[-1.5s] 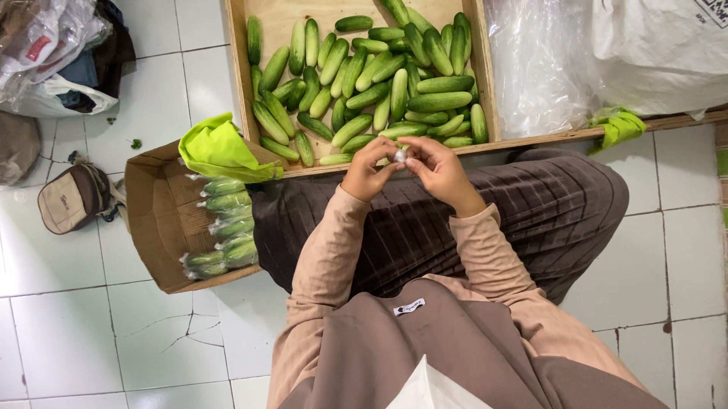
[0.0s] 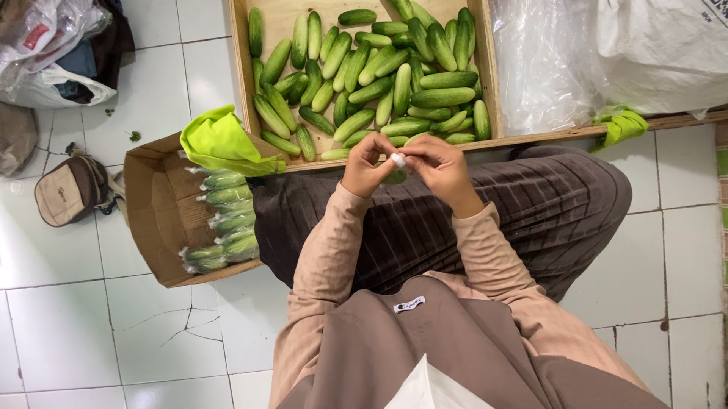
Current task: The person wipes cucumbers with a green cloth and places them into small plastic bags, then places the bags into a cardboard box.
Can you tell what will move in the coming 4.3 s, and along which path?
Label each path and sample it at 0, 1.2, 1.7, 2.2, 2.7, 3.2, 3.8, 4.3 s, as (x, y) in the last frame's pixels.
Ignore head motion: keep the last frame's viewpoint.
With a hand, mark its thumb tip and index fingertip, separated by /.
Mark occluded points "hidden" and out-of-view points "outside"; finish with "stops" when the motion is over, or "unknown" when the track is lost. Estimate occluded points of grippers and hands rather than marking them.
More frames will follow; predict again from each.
cucumber in knotted plastic bag: (396, 170) (395, 170) (344, 172) (207, 228) (195, 245) stops
lime green cloth: (223, 143) (223, 143) (223, 143) (223, 143) (223, 143) (223, 143) (223, 142) (252, 142)
left hand: (403, 157)/(396, 150) (406, 155)/(407, 135) (318, 142)/(303, 123) (207, 245)/(192, 244) (240, 250)/(232, 244) (241, 251)/(228, 245) (235, 251)/(227, 250) (228, 243)/(224, 236)
right hand: (401, 155)/(399, 150) (417, 125)/(415, 135) (351, 172)/(339, 151) (209, 242)/(210, 220) (210, 243)/(207, 234) (221, 246)/(214, 230) (176, 184)/(179, 147) (275, 118)/(264, 109)

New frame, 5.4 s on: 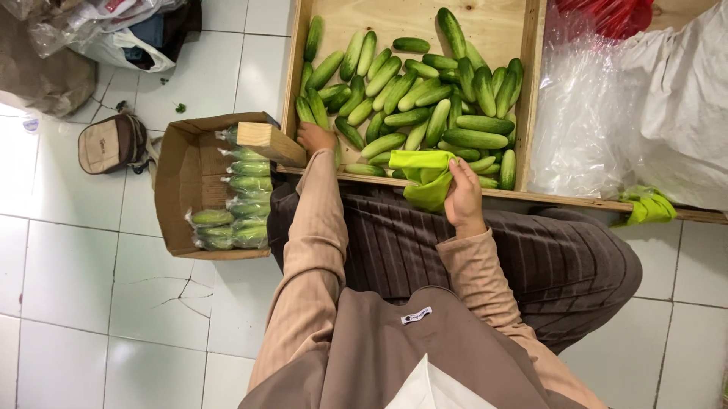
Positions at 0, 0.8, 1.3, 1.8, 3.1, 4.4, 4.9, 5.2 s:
lime green cloth: (425, 176) (427, 157) (401, 197) (414, 194) (404, 187) (410, 175) (412, 201) (410, 202)
pale green cucumber: (306, 114) (382, 130) (390, 170) (392, 184) (403, 182) (423, 157) (411, 168) (403, 171)
left hand: (330, 125)/(303, 122) (389, 137)/(373, 126) (390, 171)/(387, 170) (401, 190)/(394, 170) (405, 191)/(409, 174) (393, 175)/(411, 181) (398, 174)/(395, 165) (397, 174)/(403, 156)
right hand: (453, 159)/(446, 158) (453, 168)/(446, 152) (397, 186)/(396, 174) (428, 169)/(417, 187) (408, 180)/(419, 154) (405, 180)/(418, 156) (434, 170)/(415, 191) (410, 170)/(405, 188)

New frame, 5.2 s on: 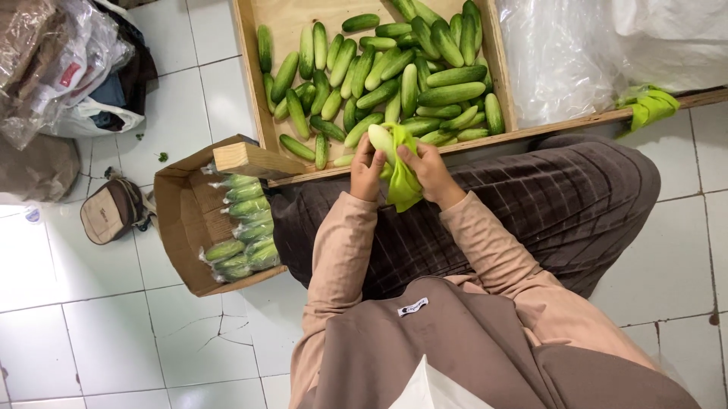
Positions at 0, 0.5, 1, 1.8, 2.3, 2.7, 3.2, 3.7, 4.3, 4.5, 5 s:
lime green cloth: (403, 173) (406, 173) (405, 164) (410, 172) (412, 163) (417, 159) (422, 152) (421, 149) (427, 158) stops
pale green cucumber: (386, 143) (380, 141) (378, 141) (397, 146) (411, 140) (408, 144) (418, 144) (420, 144) (431, 139) (418, 138) (428, 131)
left hand: (381, 148)/(382, 129) (372, 145)/(371, 122) (371, 146)/(363, 124) (397, 156)/(399, 127) (409, 156)/(389, 136) (413, 158)/(404, 144) (422, 165)/(415, 157) (408, 156)/(412, 146) (421, 154)/(434, 161) (410, 153)/(423, 159) (409, 156)/(422, 160)
right hand: (392, 139)/(393, 159) (403, 145)/(396, 155) (412, 136)/(409, 156) (407, 141)/(417, 164) (405, 144)/(402, 146) (423, 133)/(418, 154) (411, 139)/(413, 137) (431, 126)/(419, 139) (456, 125)/(434, 130) (419, 138)/(411, 133) (454, 130)/(434, 145)

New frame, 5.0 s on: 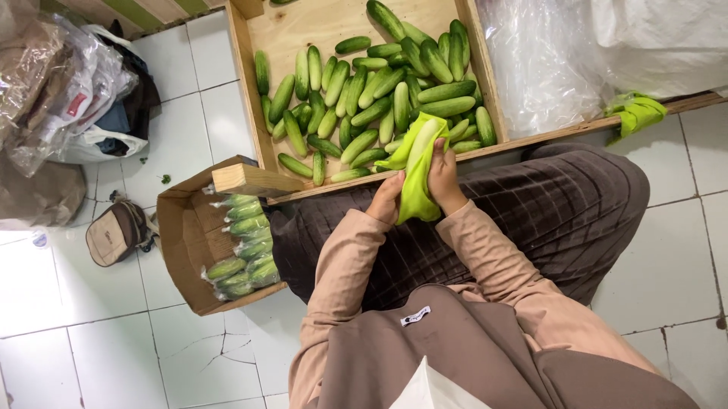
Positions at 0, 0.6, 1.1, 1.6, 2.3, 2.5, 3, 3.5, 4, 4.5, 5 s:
lime green cloth: (416, 170) (400, 192) (404, 195) (412, 184) (412, 180) (415, 180) (412, 186) (427, 152) (387, 131) (261, 174) (240, 182)
pale green cucumber: (422, 144) (383, 161) (375, 162) (396, 159) (407, 156) (408, 148) (399, 156) (400, 168) (357, 161) (247, 202) (218, 214)
left hand: (405, 169)/(417, 172) (383, 158)/(379, 137) (372, 162)/(369, 141) (402, 171)/(386, 153) (410, 170)/(398, 151) (414, 165)/(411, 153) (386, 182)/(406, 153) (397, 178)/(398, 156) (384, 166)/(371, 155) (278, 201)/(268, 199) (242, 201)/(222, 210)
right hand: (447, 142)/(428, 157) (396, 153)/(398, 182) (390, 149)/(395, 176) (423, 139)/(410, 147) (419, 147)/(402, 144) (414, 150)/(394, 151) (398, 169)/(394, 170) (420, 142)/(422, 166) (384, 145)/(379, 123) (254, 156)/(243, 158) (239, 152)/(240, 135)

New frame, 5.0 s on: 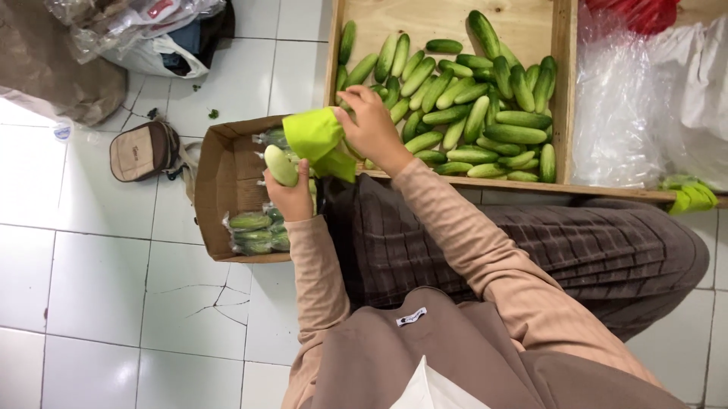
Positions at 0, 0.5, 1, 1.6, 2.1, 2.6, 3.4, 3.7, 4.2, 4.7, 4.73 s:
lime green cloth: (318, 141) (334, 131) stops
pale green cucumber: (281, 166) (453, 165) (572, 175) (598, 171) (600, 168) (609, 167) (563, 170) (551, 170) (528, 176) (559, 155) (564, 154)
small clear plastic bag: hidden hidden hidden hidden hidden hidden (558, 156) (536, 164) (504, 150) (490, 136) (492, 136)
left hand: (308, 161)/(285, 164) (457, 195)/(447, 170) (531, 168)/(533, 160) (588, 183)/(601, 154) (582, 172)/(582, 165) (593, 147)/(599, 143) (539, 188)/(541, 200) (536, 201)/(535, 213) (507, 156)/(513, 147) (483, 143)/(477, 144) (484, 143)/(478, 143)
right hand: (334, 111)/(337, 95) (451, 174)/(455, 158) (563, 178)/(569, 174) (592, 169)/(595, 170) (595, 166)/(596, 167) (603, 165)/(607, 163) (545, 162)/(551, 164) (530, 169)/(538, 165) (498, 188)/(518, 167) (540, 172)/(561, 137) (544, 171)/(567, 135)

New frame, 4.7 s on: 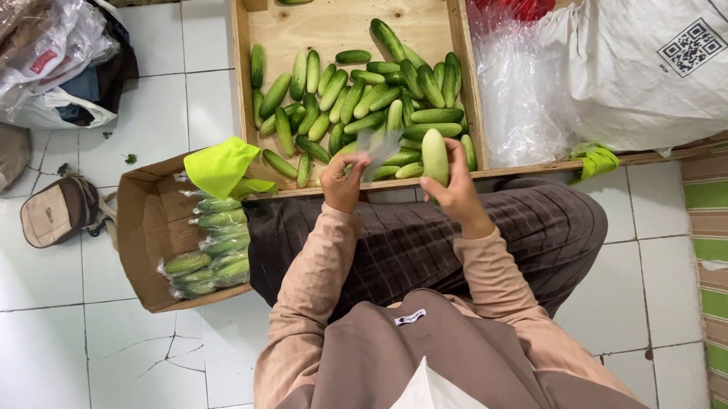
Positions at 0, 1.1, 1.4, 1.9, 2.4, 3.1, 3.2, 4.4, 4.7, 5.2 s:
pale green cucumber: (435, 159) (413, 173) (398, 161) (383, 176) (381, 198) (388, 212) (387, 215) (378, 214) (397, 213) (438, 210)
small clear plastic bag: (375, 151) (378, 170) (380, 174) (375, 172) (379, 187) (382, 183) (393, 184) (399, 200) (412, 195) (444, 188)
left hand: (370, 158)/(365, 159) (380, 170)/(380, 160) (384, 180)/(390, 157) (363, 165)/(378, 165) (366, 172)/(379, 182) (398, 177)/(393, 195) (400, 194)/(394, 198) (401, 203)/(391, 206) (405, 197)/(401, 206) (451, 194)/(441, 182)
right hand: (421, 178)/(435, 141) (415, 184)/(412, 158) (386, 171)/(398, 147) (376, 173)/(374, 154) (375, 168)/(380, 174) (405, 163)/(413, 129) (383, 194)/(385, 158) (413, 200)/(413, 201) (427, 196)/(416, 189) (445, 173)/(440, 182)

